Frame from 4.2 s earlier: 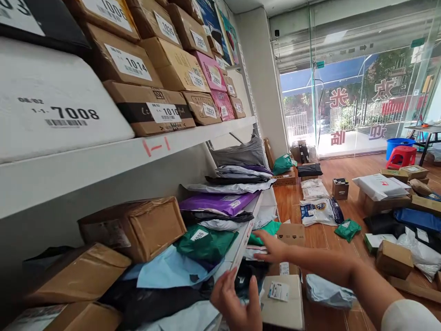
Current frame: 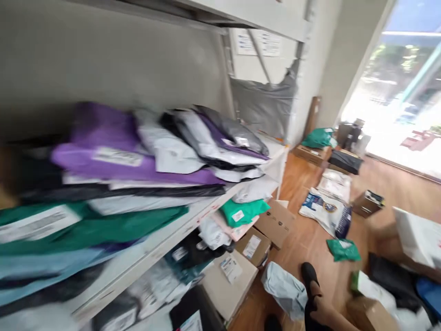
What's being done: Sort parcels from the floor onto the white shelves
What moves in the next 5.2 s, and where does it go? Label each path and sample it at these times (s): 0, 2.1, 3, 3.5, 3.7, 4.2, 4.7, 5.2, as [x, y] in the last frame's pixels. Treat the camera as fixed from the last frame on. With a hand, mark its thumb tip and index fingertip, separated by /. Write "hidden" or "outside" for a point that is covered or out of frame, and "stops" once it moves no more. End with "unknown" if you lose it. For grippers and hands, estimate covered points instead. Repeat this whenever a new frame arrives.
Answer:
green plastic mailer: [342, 250] [342, 250] [347, 242] [343, 252] [348, 251] [352, 240] stops
small black mailer with white label: hidden outside [437, 324] [400, 275] [385, 255] [345, 253] stops
large black plastic mailer: [391, 278] [391, 278] [391, 278] [391, 278] [391, 278] [391, 278] [391, 278] [394, 264]

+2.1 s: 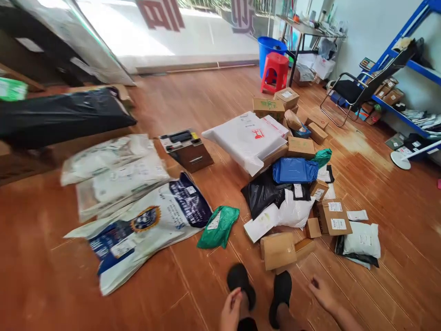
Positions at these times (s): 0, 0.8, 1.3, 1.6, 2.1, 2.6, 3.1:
green plastic mailer: [218, 227] [218, 225] [221, 243] [221, 242] [208, 235] stops
small black mailer with white label: [298, 191] [297, 191] [264, 203] [239, 213] [222, 245] stops
left hand: [237, 293]/[239, 292] [227, 229]/[224, 219] [225, 255]/[226, 259] [230, 243]/[231, 234] [218, 238]/[215, 238] [227, 226]/[225, 221] [233, 216]/[235, 214]
right hand: [305, 285]/[310, 289] [298, 199]/[301, 195] unknown

